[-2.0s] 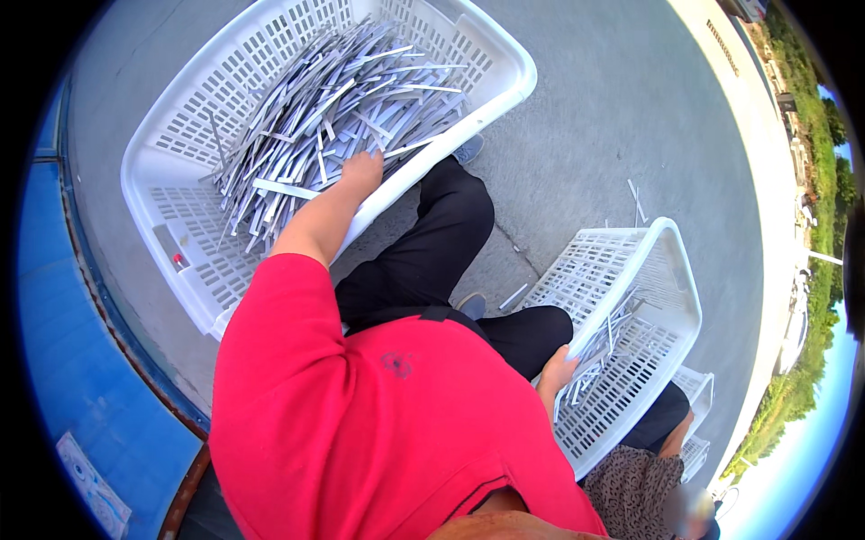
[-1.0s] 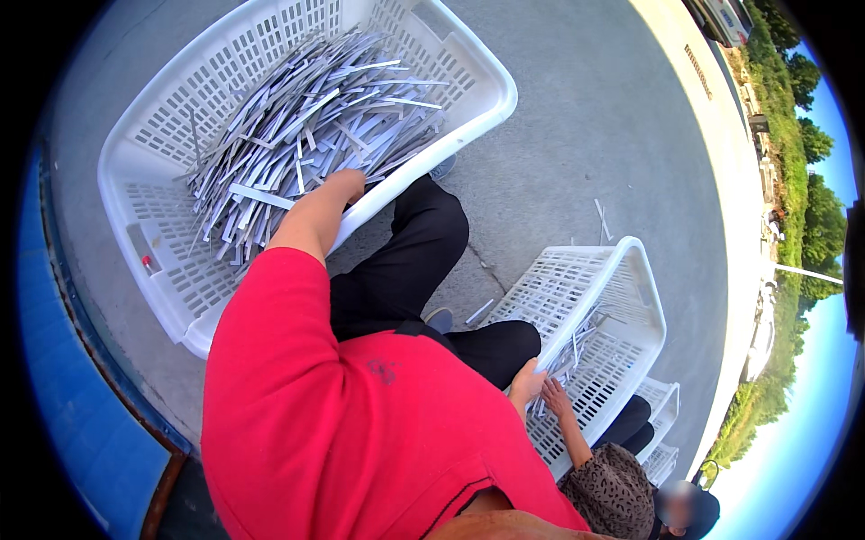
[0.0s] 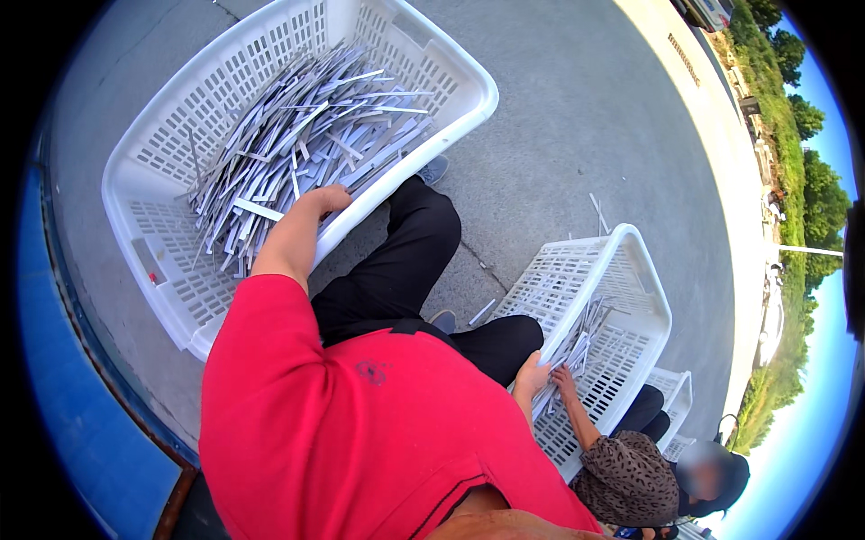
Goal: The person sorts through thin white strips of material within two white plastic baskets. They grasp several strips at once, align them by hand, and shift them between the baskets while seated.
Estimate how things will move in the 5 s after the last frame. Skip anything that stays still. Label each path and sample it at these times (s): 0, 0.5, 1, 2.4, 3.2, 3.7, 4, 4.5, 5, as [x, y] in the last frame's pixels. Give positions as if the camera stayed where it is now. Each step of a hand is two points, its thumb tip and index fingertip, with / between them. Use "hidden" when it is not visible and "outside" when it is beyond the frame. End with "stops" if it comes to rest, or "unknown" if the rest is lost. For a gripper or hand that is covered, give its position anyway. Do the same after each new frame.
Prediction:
bundle of wide white strips: [378, 161] [355, 133] [274, 73] [561, 383] hidden hidden hidden hidden hidden
left hand: [351, 204]/[350, 203] [331, 184]/[334, 167] [292, 87]/[291, 68] [550, 330]/[548, 315] [315, 195]/[311, 186] [331, 209]/[329, 199] [322, 208]/[324, 202] [271, 258]/[280, 254] [268, 177]/[289, 129]
right hand: [538, 351]/[548, 363] [537, 351]/[542, 360] [536, 350]/[543, 359] [527, 347]/[531, 357] [536, 349]/[543, 357] stops

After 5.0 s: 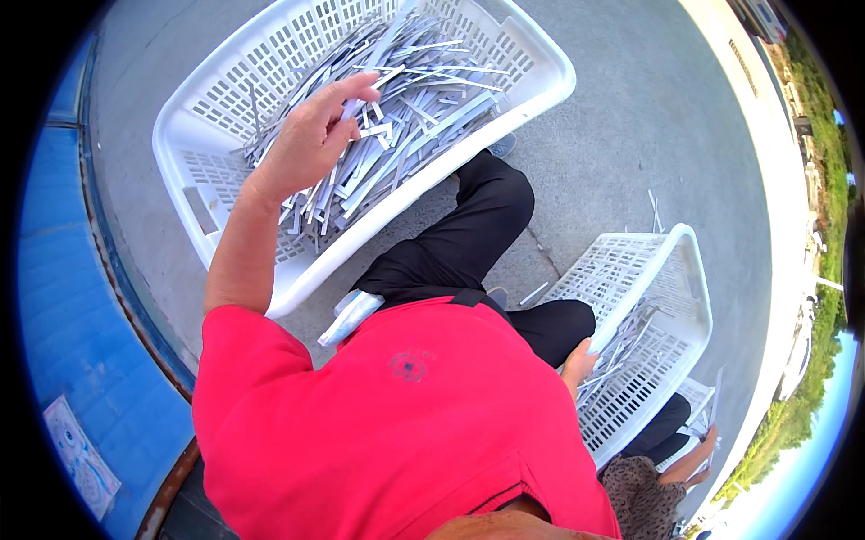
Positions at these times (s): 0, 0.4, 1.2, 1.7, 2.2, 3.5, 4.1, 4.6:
left hand: [347, 129]/[375, 82] [331, 152]/[338, 114] [330, 157]/[329, 131] [340, 167]/[321, 126] [355, 146]/[323, 113] [338, 168]/[344, 140] [364, 181]/[349, 136] [392, 131]/[362, 94]

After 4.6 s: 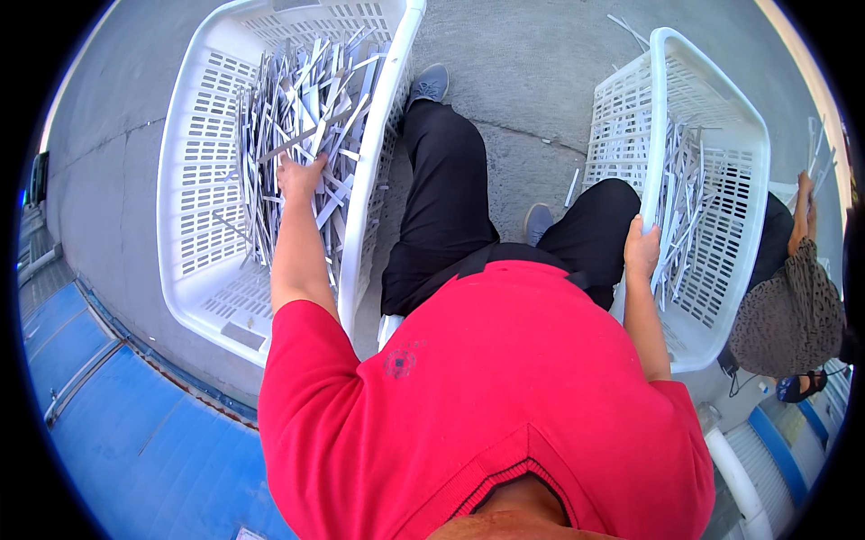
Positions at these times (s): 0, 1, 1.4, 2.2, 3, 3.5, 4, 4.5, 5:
small bundle of white and grey strips: [286, 142] [277, 148] [217, 153] [290, 152] [246, 144] [221, 138] outside [665, 189] [665, 189]
left hand: [326, 159]/[280, 154] [281, 187]/[275, 183] [239, 201]/[234, 197] [322, 194]/[277, 182] [269, 188]/[263, 188] [240, 198]/[223, 194] [474, 27]/outside [684, 189]/[720, 186] [351, 155]/[324, 144]
right hand: [640, 217]/[652, 224] [639, 216]/[650, 225] [637, 214]/[651, 223] [638, 215]/[652, 224] [639, 215]/[649, 225] [636, 215]/[645, 223] [626, 214]/[633, 223] [623, 216]/[632, 225] [629, 215]/[638, 220]

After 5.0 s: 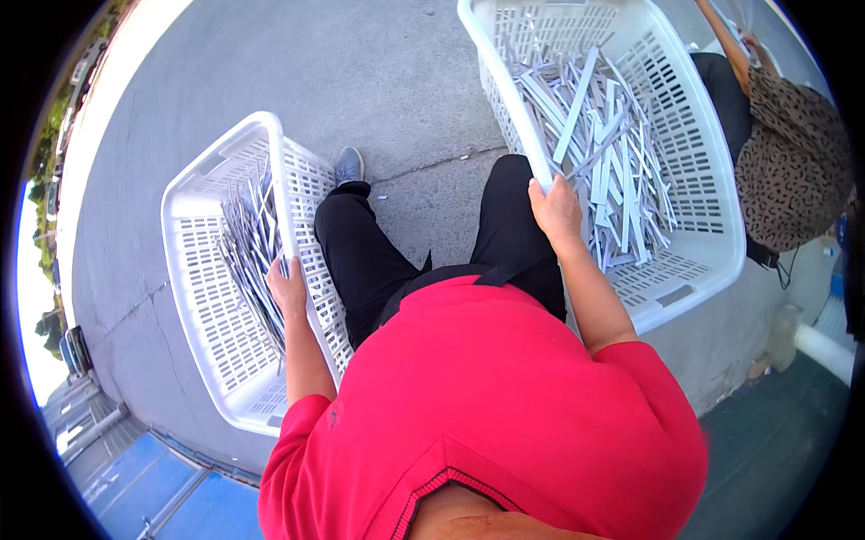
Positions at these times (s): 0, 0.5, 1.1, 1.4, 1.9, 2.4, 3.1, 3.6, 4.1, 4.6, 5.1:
bundle of long thin white strips: hidden hidden hidden hidden hidden [296, 273] [291, 268] [261, 278] [225, 311] [157, 333] [119, 363]
left hand: [294, 260]/[275, 260] [293, 263]/[298, 264] [303, 302]/[291, 301] [302, 299]/[282, 300] [299, 299]/[285, 299] [304, 311]/[301, 310] [311, 310]/[290, 304] [274, 341]/[261, 329] [236, 380]/[221, 364] [182, 375]/[168, 358] [153, 390]/[148, 383]
right hand: [536, 181]/[556, 179] [546, 177]/[567, 173] [552, 173]/[578, 170] [552, 172]/[578, 170] [554, 171]/[582, 167] [550, 172]/[578, 170] [553, 170]/[580, 167] [546, 173]/[571, 172] [546, 174]/[572, 171] [542, 176]/[561, 176] [540, 179]/[557, 178]

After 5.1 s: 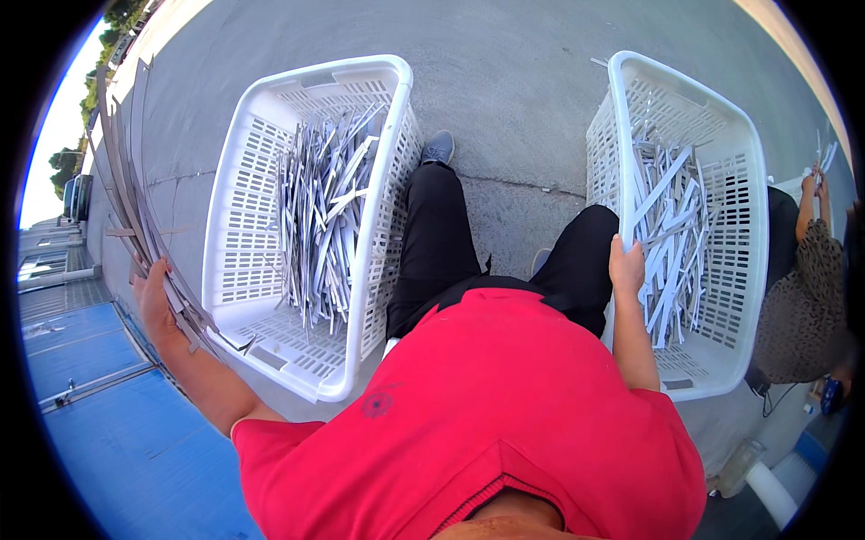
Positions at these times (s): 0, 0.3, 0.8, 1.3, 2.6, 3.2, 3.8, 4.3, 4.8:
bundle of long thin white strips: [135, 216] [147, 153] [689, 76] [682, 270] hidden hidden hidden hidden hidden
left hand: [158, 261]/[156, 252] [167, 218]/[162, 199] [643, 89]/[705, 73] [575, 152]/[601, 125] [368, 294]/[352, 277] [367, 287]/[353, 271] [375, 281]/[359, 275] [340, 242]/[319, 234] [317, 268]/[302, 262]
right hand: [619, 236]/[630, 242] [614, 238]/[629, 244] [608, 238]/[621, 245] [608, 239]/[620, 246] [611, 305]/[623, 303] [606, 301]/[627, 292] [610, 301]/[634, 286] [614, 290]/[638, 275] [616, 296]/[638, 283]

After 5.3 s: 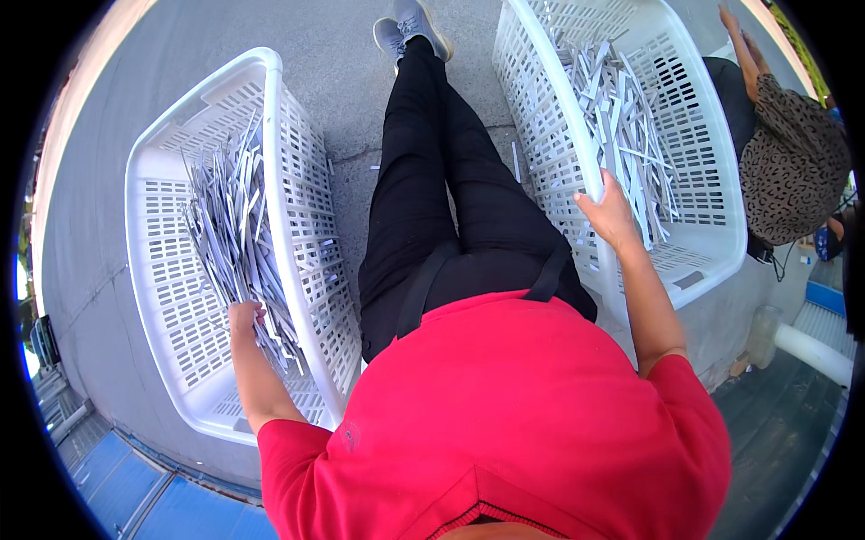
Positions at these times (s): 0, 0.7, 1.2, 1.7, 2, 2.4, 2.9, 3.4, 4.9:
handful of long white strips: [241, 270] [218, 330] [210, 285] [198, 256] [254, 166] [278, 124] [399, 42] [757, 102] hidden
left hand: [251, 302]/[254, 303] [221, 340]/[228, 337] [244, 285]/[245, 275] [307, 240]/[277, 236] [298, 236]/[273, 224] [224, 193]/[189, 185] [313, 144]/[305, 124] [376, 133]/[358, 91] [270, 177]/[248, 152]
right hand: [582, 193]/[603, 170] [477, 185]/[482, 155] [317, 192]/[322, 160] [251, 276]/[240, 236] [262, 200]/[255, 190] [283, 164]/[271, 155] [368, 43]/[360, 35] [809, 104]/[800, 90] [580, 154]/[596, 139]

